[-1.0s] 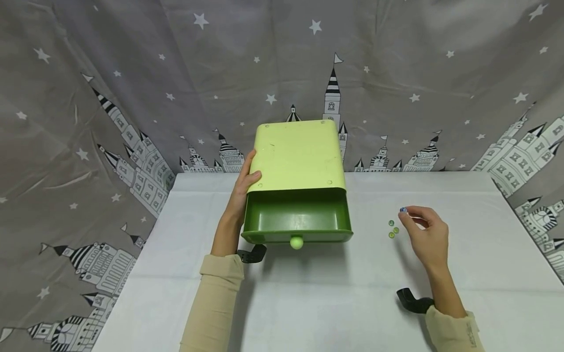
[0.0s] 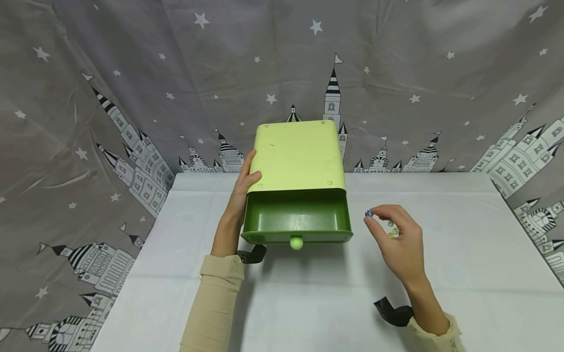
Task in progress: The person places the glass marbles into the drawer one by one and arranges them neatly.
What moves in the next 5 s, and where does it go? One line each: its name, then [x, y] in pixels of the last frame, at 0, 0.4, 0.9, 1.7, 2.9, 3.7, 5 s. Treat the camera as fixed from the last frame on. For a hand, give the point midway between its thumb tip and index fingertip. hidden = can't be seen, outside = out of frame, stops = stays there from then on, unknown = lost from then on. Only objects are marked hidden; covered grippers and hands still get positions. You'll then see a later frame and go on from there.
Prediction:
blue glass marble: [368, 213] [345, 210] [322, 212] hidden hidden hidden hidden
right hand: [357, 216] [332, 213] [311, 215] [311, 218] [335, 211] [377, 211] [389, 223]

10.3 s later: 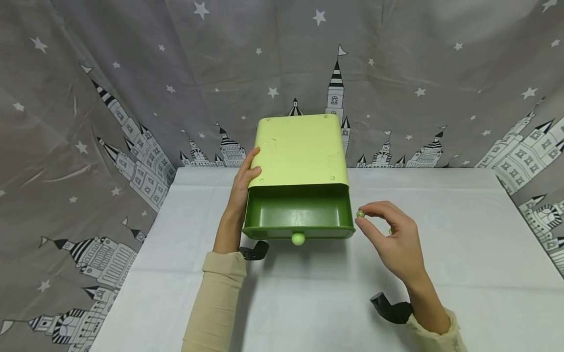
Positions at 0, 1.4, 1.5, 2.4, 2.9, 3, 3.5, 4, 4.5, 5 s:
right hand: [347, 217] [325, 213] [326, 213] [340, 213] [351, 216] [353, 216] [368, 211] [384, 209] stops

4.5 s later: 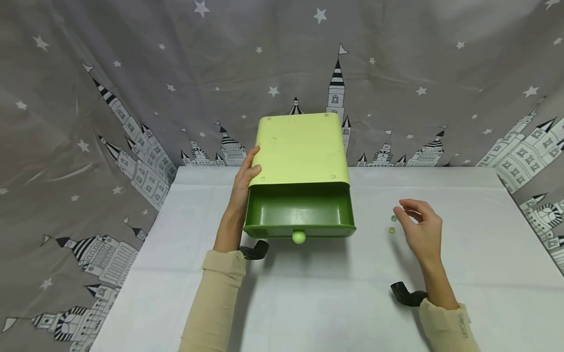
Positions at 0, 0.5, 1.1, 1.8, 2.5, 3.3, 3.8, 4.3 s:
right hand: [386, 205] [385, 209] [384, 214] stops

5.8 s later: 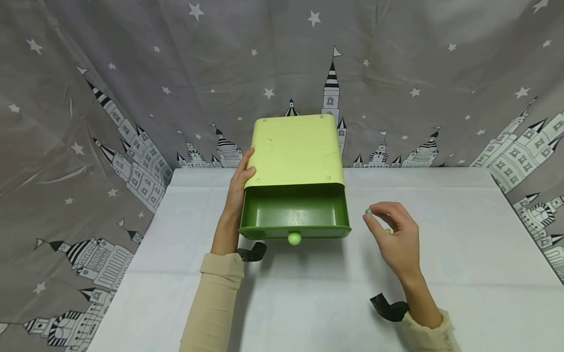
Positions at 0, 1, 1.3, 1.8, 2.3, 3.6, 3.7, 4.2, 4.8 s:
dark green glass marble: [368, 211] [330, 214] [323, 214] hidden hidden hidden hidden hidden hidden
right hand: [356, 214] [316, 216] [310, 217] [308, 215] [312, 217] [357, 210] [364, 209] [374, 211] [372, 212]

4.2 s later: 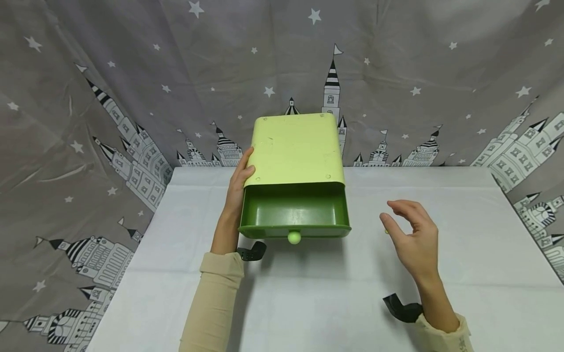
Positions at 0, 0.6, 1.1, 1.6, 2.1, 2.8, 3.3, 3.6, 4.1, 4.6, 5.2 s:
right hand: [374, 211] [373, 211] [374, 212] [374, 216] [377, 223] [378, 229] [377, 229] [377, 229] [376, 230] [376, 229] [379, 226]

